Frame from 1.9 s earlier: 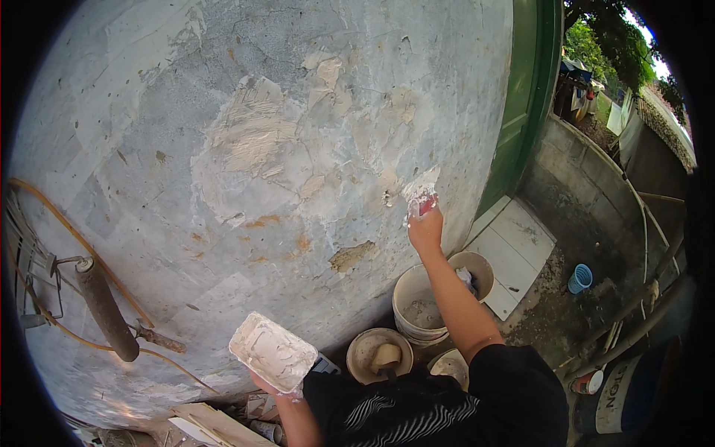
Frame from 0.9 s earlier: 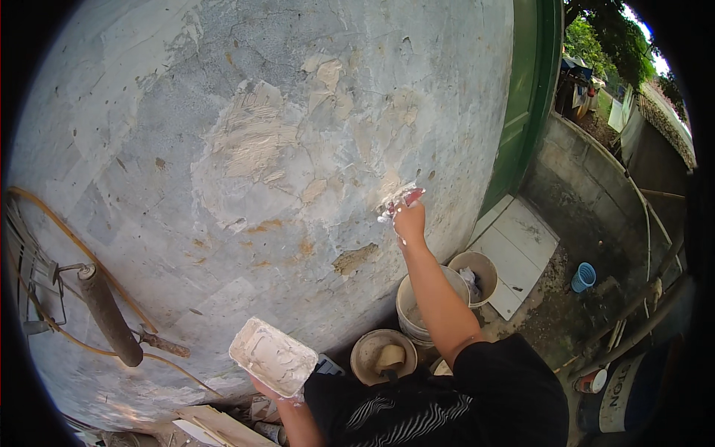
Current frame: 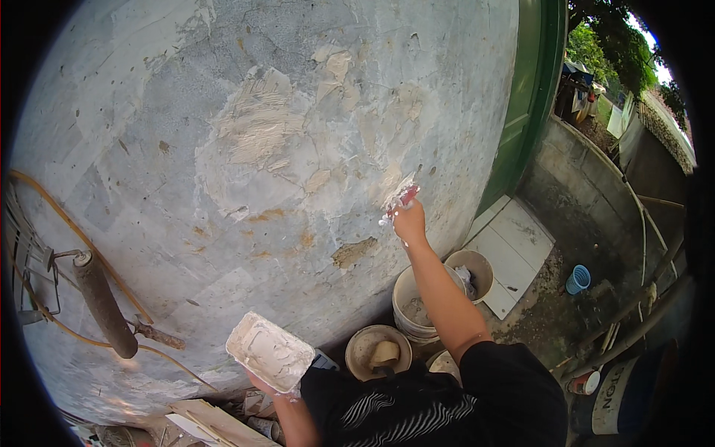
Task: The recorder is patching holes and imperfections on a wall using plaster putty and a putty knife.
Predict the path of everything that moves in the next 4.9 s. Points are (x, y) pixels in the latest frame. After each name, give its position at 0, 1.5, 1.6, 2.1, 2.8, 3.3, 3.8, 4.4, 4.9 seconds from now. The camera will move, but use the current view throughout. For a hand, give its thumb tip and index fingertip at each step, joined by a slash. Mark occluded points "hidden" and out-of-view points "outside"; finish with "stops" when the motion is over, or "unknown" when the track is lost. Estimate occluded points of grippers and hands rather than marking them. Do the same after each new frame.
red plaster-covered putty knife: (401, 198) (391, 233) (412, 211) (380, 243) (385, 240) (354, 258) (382, 228) (363, 221) (393, 204)
right hand: (397, 204)/(397, 202) (390, 251)/(392, 241) (405, 232)/(409, 224) (384, 260)/(385, 249) (390, 256)/(390, 246) (370, 272)/(369, 262) (384, 248)/(386, 237) (374, 243)/(374, 232) (394, 224)/(395, 210)

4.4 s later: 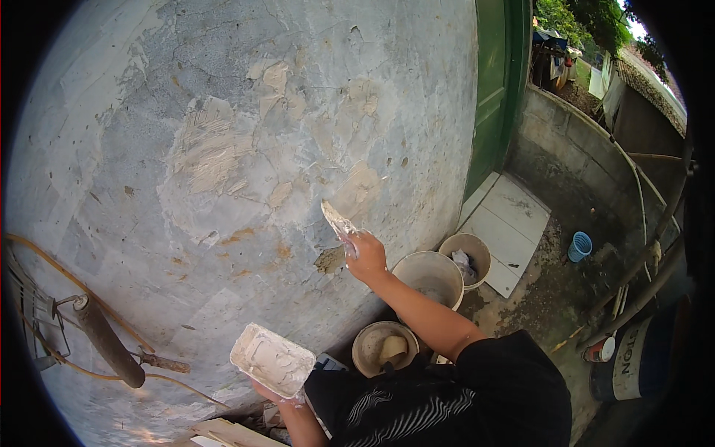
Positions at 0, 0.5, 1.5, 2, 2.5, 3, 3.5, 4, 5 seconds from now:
red plaster-covered putty knife: (340, 225) (367, 203) (397, 187) (343, 237) (340, 263) (328, 282) (382, 230) (377, 240) (353, 234)
right hand: (354, 245)/(352, 235) (372, 223)/(371, 209) (391, 213)/(393, 202) (356, 253)/(351, 246) (360, 259)/(349, 257) (343, 289)/(338, 271) (399, 231)/(390, 228) (385, 248)/(380, 240) (366, 239)/(357, 232)

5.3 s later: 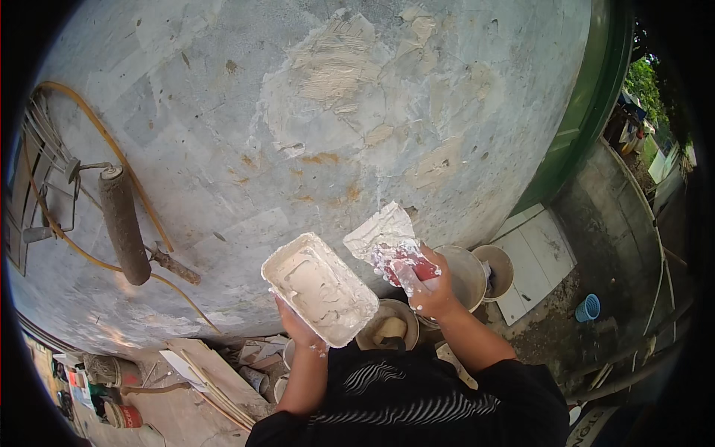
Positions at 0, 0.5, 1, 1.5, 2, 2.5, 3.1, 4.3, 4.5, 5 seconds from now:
rectangular plastic tub of putty: (320, 289) (324, 298) (330, 300) (329, 304) (338, 312) (298, 321) (335, 320) (345, 324) (346, 324) (340, 324)
red plaster-covered putty knife: (389, 245) (372, 262) (368, 270) (364, 271) (377, 278) (399, 231) (376, 246) (369, 256) (374, 259) (384, 260)
left hand: (274, 291)/(295, 265) (277, 304)/(299, 273) (285, 307)/(308, 279) (278, 300)/(305, 275) (283, 296)/(316, 274) (266, 305)/(303, 280) (292, 307)/(323, 285) unknown
right hand: (398, 265)/(395, 248) (382, 286)/(391, 266) (378, 287)/(381, 272) (378, 289)/(376, 275) (376, 287)/(369, 272) (414, 235)/(409, 221) (390, 265)/(381, 258) (391, 260)/(383, 248) (402, 262)/(388, 250) (413, 262)/(397, 254)

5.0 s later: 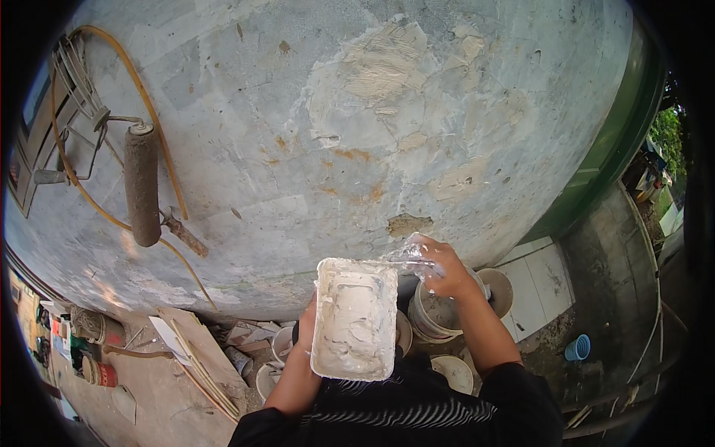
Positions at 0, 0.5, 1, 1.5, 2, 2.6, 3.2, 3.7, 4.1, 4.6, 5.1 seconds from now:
rectangular plastic tub of putty: (345, 318) (339, 316) (340, 310) (336, 296) (347, 305) (350, 314) (328, 303) (319, 300) stops
red plaster-covered putty knife: (397, 263) (403, 268) (439, 233) (397, 265) (397, 259) (385, 261) (453, 244) (479, 199) (467, 191) (446, 196) (465, 220)
right hand: (424, 270)/(410, 259) (430, 276)/(419, 257) (458, 229)/(463, 204) (409, 269)/(415, 253) (409, 262)/(416, 244) (401, 258)/(398, 239) (466, 246)/(455, 232) (481, 212)/(484, 206) (461, 206)/(467, 198) (430, 218)/(441, 206) (463, 229)/(465, 220)

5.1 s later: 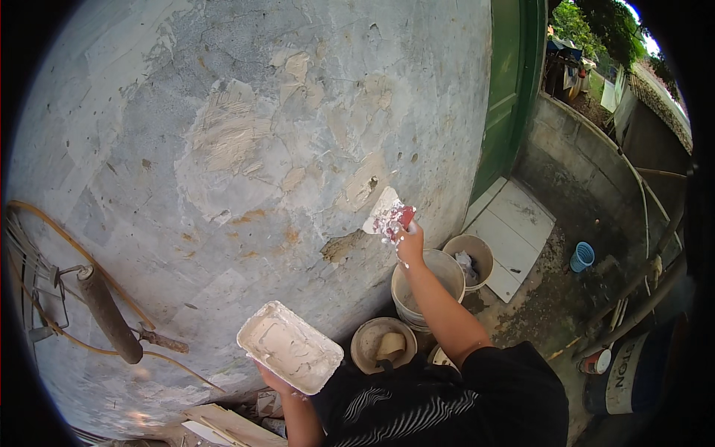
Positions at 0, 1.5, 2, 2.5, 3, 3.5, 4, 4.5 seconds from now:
red plaster-covered putty knife: (388, 216) (362, 201) (346, 236) (386, 181) (352, 241) (399, 191) (357, 252) (353, 225)
left hand: (253, 355)/(264, 330) (252, 345)/(263, 321) (254, 341)/(267, 319) (254, 348)/(267, 325) (252, 348)/(263, 326) (246, 358)/(255, 334) stops
right hand: (390, 225)/(388, 216) (355, 223)/(359, 215) (352, 258)/(351, 250) (394, 208)/(392, 195) (358, 264)/(352, 251) (397, 216)/(398, 201) (372, 270)/(366, 259) (360, 252)/(355, 240)

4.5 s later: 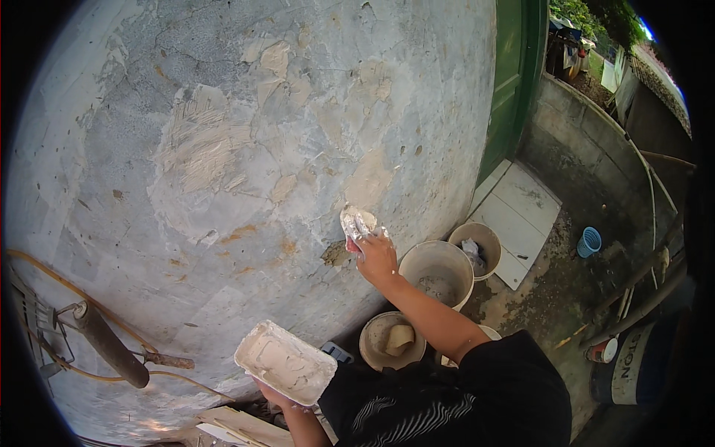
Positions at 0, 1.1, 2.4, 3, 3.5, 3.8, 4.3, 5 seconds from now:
rectangular plastic tub of putty: (285, 363) (287, 361) (286, 373) (277, 378) (284, 366) stops
red plaster-covered putty knife: (356, 226) (360, 238) (382, 200) (402, 179) (405, 185) (382, 186) (382, 165) (396, 182)
left hand: (250, 371)/(260, 346) (251, 368)/(262, 343) (252, 382)/(259, 357) (246, 388)/(251, 362) (249, 374)/(256, 350) stops
right hand: (364, 254)/(359, 242) (380, 256)/(373, 246) (391, 228)/(385, 215) (409, 196)/(409, 185) (415, 206)/(411, 192) (397, 211)/(389, 199) (400, 191)/(391, 178) (410, 203)/(404, 188)

